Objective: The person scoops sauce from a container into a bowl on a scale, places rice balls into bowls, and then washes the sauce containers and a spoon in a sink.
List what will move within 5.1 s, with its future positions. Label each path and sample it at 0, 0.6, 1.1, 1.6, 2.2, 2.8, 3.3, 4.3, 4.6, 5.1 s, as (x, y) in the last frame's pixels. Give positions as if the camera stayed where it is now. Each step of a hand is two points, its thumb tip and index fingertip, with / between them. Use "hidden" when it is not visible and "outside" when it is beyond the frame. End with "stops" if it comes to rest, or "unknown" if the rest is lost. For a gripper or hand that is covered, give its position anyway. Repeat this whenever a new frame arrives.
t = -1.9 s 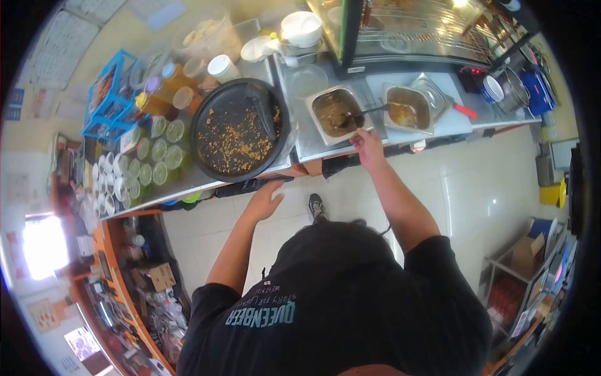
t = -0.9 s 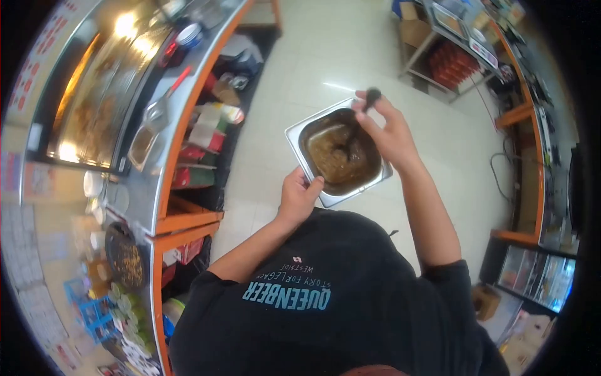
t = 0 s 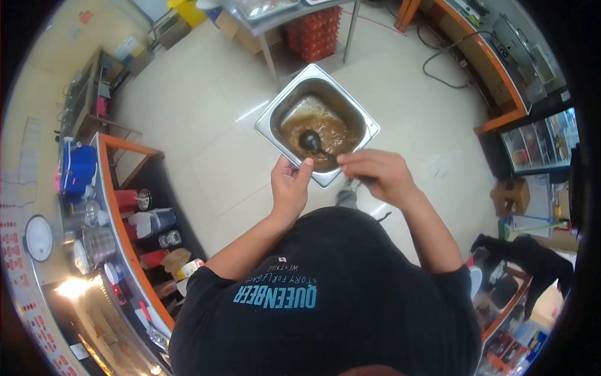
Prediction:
steel pan of brown meat sauce: (317, 125) (328, 12) outside outside outside outside outside outside outside outside
black long-handled spoon: (331, 156) (348, 31) outside outside outside outside outside outside stops
left hand: (309, 159)/(308, 152) (336, 31)/(334, 29) outside outside outside outside outside outside outside outside
right hand: (355, 172)/(350, 168) (360, 16)/(361, 14) outside outside outside outside outside outside stops

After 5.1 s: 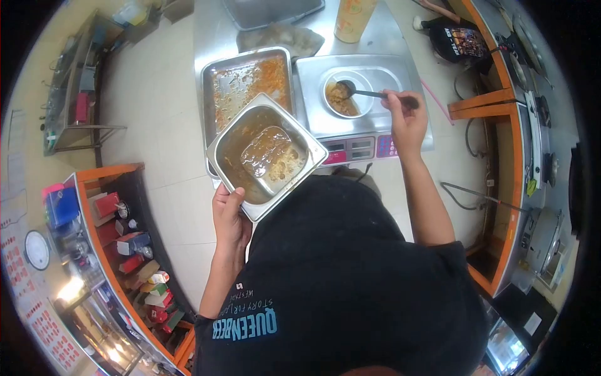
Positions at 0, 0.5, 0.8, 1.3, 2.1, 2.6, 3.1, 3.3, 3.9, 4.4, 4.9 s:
steel pan of brown meat sauce: (266, 155) (270, 160) (273, 159) (273, 161) (275, 161) (273, 158) (275, 153) (264, 158) (282, 208) (289, 294) (307, 356)
black long-handled spoon: (375, 95) (394, 94) (384, 104) (386, 105) (368, 103) (375, 115) (303, 167) (297, 214) stops
white divided bowl insert: (348, 95) (348, 95) (348, 95) (348, 95) (348, 95) (348, 95) (348, 95) (348, 95) (346, 96) (312, 162) (259, 322)
left hand: (241, 188)/(242, 171) (248, 192)/(248, 174) (252, 191)/(251, 175) (253, 191)/(252, 177) (257, 191)/(255, 179) (255, 189)/(254, 176) (259, 184)/(258, 172) (252, 192)/(250, 177) (287, 245)/(277, 232) (310, 312)/(299, 308) (326, 355)/(320, 356)
right hand: (392, 96)/(397, 94) (424, 100)/(427, 101) (408, 106)/(413, 104) (405, 109)/(410, 107) (380, 107)/(385, 103) (389, 120)/(393, 116) (332, 186)/(335, 176) (322, 213)/(308, 190) (362, 84)/(361, 79) (320, 129)/(315, 123) (251, 322)/(244, 321)

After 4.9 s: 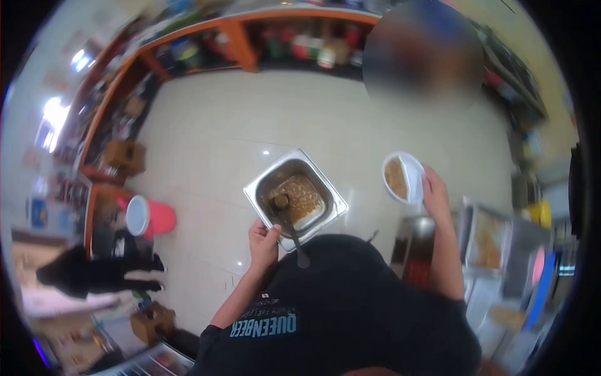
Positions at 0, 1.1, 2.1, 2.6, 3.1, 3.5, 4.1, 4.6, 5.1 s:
steel pan of brown meat sauce: (296, 198) (175, 109) (143, 67) (126, 62) (123, 60) (124, 56) (124, 53) (124, 52) (128, 41)
black long-handled spoon: (291, 228) (291, 228) (291, 228) (291, 228) (291, 228) (291, 228) (291, 228) (291, 228) (124, 41)
white divided bowl insert: (405, 178) (222, 54) (169, 34) (158, 29) (158, 25) (160, 29) stops
left hand: (280, 227)/(282, 216) (174, 121)/(173, 118) (142, 71)/(141, 71) (123, 67)/(123, 66) (122, 61)/(121, 62) (121, 58)/(122, 58) (119, 56)/(120, 56) (120, 55)/(121, 56) (125, 44)/(126, 43)
right hand: (426, 176)/(422, 167) (227, 43)/(227, 44) (171, 27)/(171, 27) (161, 24)/(162, 24) (161, 21)/(162, 21) (163, 26)/(164, 25) (161, 26)/(163, 25) (153, 26)/(155, 25) (125, 41)/(124, 40)

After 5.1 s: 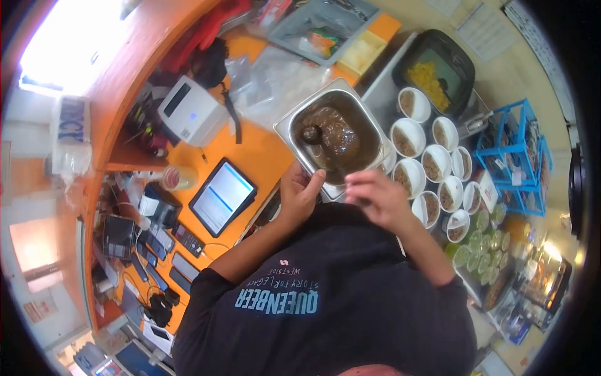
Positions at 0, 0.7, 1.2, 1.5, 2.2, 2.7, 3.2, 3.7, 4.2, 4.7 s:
steel pan of brown meat sauce: (334, 138) (436, 233) (451, 320) (457, 327) (480, 323) (493, 296) (503, 289) stops
black long-handled spoon: (331, 163) (424, 249) (447, 323) (451, 333) (474, 331) (489, 308) (493, 300) (492, 301) (491, 299) (493, 296)
left hand: (322, 171)/(323, 163) (425, 259)/(430, 254) (441, 336)/(446, 332) (453, 333)/(455, 330) (482, 325)/(484, 323) (494, 303)/(495, 301) (505, 294)/(509, 290) (505, 294)/(505, 294) (512, 294)/(512, 293) (522, 340)/(519, 343)
right hand: (352, 201)/(351, 189) (447, 295)/(450, 295) (454, 361)/(454, 360) (456, 360)/(457, 359) (479, 349)/(479, 349) (499, 324)/(500, 324) (504, 315)/(505, 314) (504, 313)/(505, 313) (501, 311)/(503, 310) (499, 308)/(500, 305)

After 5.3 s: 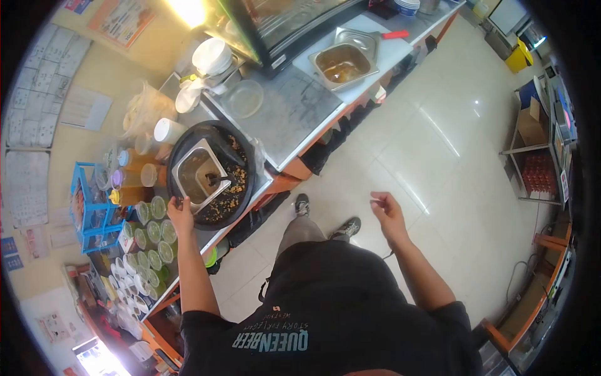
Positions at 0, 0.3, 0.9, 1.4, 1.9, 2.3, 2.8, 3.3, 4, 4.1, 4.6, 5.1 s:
steel pan of brown meat sauce: (200, 176) (201, 175) (249, 108) (280, 126) (268, 125) stops
steel pan with orange-brown sauce: (343, 65) (343, 65) (343, 65) (328, 68) (301, 87) stops
left hand: (182, 197)/(178, 195) (186, 194)/(192, 199) (226, 131)/(231, 136) (275, 152)/(278, 158) (258, 158)/(246, 157) (418, 87)/(423, 65) (467, 59)/(466, 47) (436, 13)/(431, 11) (435, 1)/outside outside outside outside
right hand: (372, 206)/(372, 198) (374, 186)/(372, 183) (392, 84)/(389, 85) (354, 72)/(360, 77) (321, 99)/(322, 107) (426, 61)/(403, 62) (515, 116)/(513, 110) (501, 141)/(500, 143) (488, 35)/(485, 33) (479, 19)/(476, 18) outside outside

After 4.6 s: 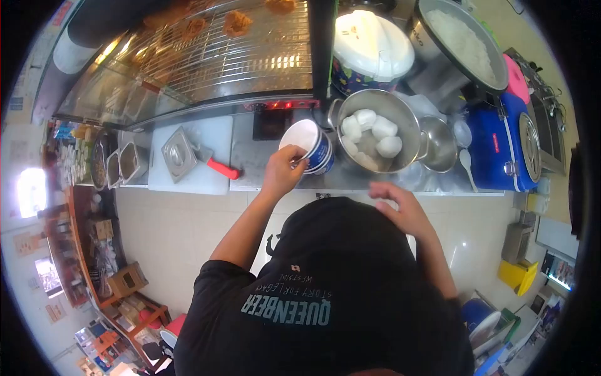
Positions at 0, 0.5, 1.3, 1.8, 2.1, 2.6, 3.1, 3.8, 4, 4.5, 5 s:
blue and white paper bowl: (302, 144) (294, 138) (217, 153) (236, 144) (233, 137) stops
blue and white paper bowl: (317, 153) (310, 142) (269, 184) (264, 173) (265, 169) (257, 167) stops
blue and white paper bowl: hidden hidden (300, 145) (300, 145) (303, 147) (291, 154) (300, 124) (303, 135) stops
blue and white paper bowl: hidden hidden hidden hidden hidden (286, 172) (304, 178) (310, 174) (321, 177) (300, 180) (298, 178)
small translucent plastic cup: (462, 133) (462, 133) (462, 133) (462, 133) (462, 133) (462, 133) (462, 133) (462, 133) (462, 133) (458, 141) (482, 153)
left hand: (306, 160)/(304, 155) (301, 161)/(298, 159) (221, 171)/(218, 168) (241, 160)/(239, 147) (270, 196)/(271, 179) (302, 187)/(267, 143) (310, 201)/(287, 177) (318, 204)/(307, 156) (333, 196)/(315, 157) (301, 202)/(282, 204) (285, 197)/(285, 192)
right hand: (379, 206)/(374, 185) (322, 179)/(314, 152) (290, 203)/(288, 178) (290, 185)/(279, 169) (311, 172)/(311, 169) (289, 180)/(299, 175) (297, 149)/(295, 146) (473, 152)/(476, 149) (471, 150)/(473, 152) (462, 149)/(462, 151) (490, 157)/(494, 157)

